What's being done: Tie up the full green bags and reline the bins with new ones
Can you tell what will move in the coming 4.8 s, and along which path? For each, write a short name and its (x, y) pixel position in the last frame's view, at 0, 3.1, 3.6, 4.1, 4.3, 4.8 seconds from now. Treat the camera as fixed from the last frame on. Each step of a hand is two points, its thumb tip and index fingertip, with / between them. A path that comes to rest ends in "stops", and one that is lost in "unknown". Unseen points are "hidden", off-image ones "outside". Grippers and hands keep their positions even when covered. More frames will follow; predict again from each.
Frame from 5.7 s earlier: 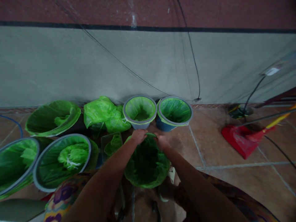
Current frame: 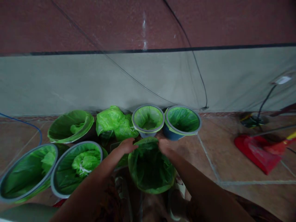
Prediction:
gray plastic bin rim ring: (148, 118) (163, 144) (157, 150) (153, 157) (153, 160) (152, 162)
right hand: (158, 143)/(157, 142) (181, 157)/(185, 163) (179, 157)/(181, 163) (175, 160)/(177, 167) (174, 161)/(176, 168) (174, 164)/(177, 169)

